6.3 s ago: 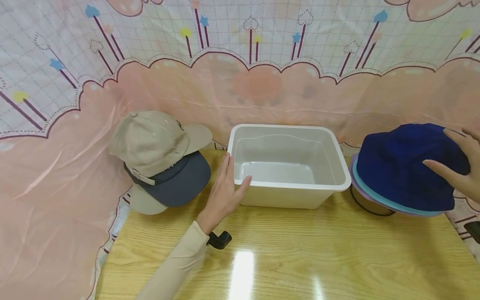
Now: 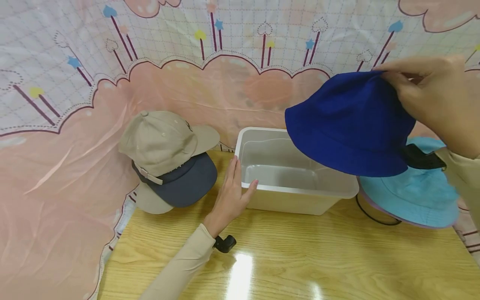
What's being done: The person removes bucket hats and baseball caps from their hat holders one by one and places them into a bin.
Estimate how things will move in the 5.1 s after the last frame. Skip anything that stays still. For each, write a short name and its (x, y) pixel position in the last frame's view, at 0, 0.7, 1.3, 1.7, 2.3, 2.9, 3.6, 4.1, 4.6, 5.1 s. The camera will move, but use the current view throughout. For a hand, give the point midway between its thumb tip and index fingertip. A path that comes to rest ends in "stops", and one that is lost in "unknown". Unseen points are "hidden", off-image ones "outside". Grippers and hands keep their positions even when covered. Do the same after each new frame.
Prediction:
dark blue bucket hat: (354, 125) (315, 142) (304, 151) (298, 157) (295, 158) (285, 171) stops
right hand: (377, 65) (325, 96) (307, 112) (299, 122) (297, 123) (286, 150) (287, 158) (297, 147) (312, 143) (330, 140)

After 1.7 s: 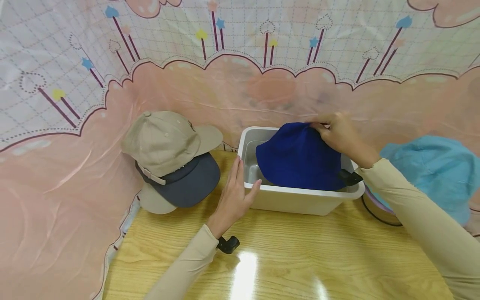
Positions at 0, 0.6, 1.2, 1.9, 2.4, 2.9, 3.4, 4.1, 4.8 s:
dark blue bucket hat: (301, 157) (299, 159) (288, 172) stops
right hand: (303, 122) (300, 124) (290, 151) (290, 158) (301, 147) (316, 144) (334, 141) (362, 136) (388, 136)

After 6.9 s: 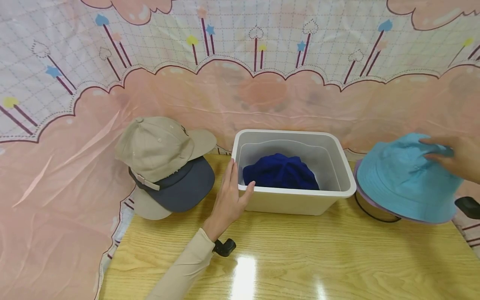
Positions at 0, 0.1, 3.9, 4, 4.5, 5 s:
light blue bucket hat: (408, 178) (409, 178) hidden (387, 128) (347, 137) (315, 152)

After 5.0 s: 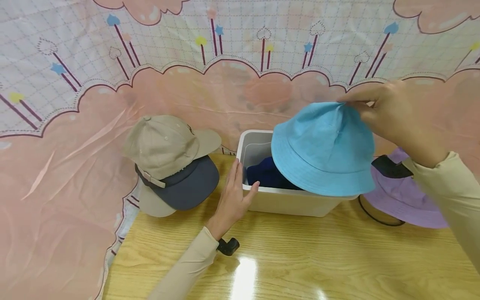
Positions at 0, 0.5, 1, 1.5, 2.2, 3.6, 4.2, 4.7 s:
light blue bucket hat: (325, 150) (307, 159) (303, 154) (298, 159) (288, 173) stops
right hand: (343, 100) (315, 112) (308, 110) (300, 121) (289, 159) (310, 154) (329, 148) (339, 144)

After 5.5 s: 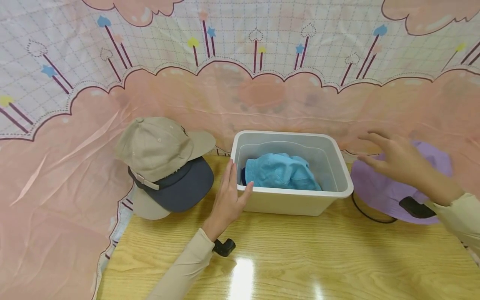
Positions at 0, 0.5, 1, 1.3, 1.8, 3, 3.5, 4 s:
right hand: (353, 148) (366, 148) (376, 148) (381, 148) (392, 152) (409, 156) (414, 149) unknown

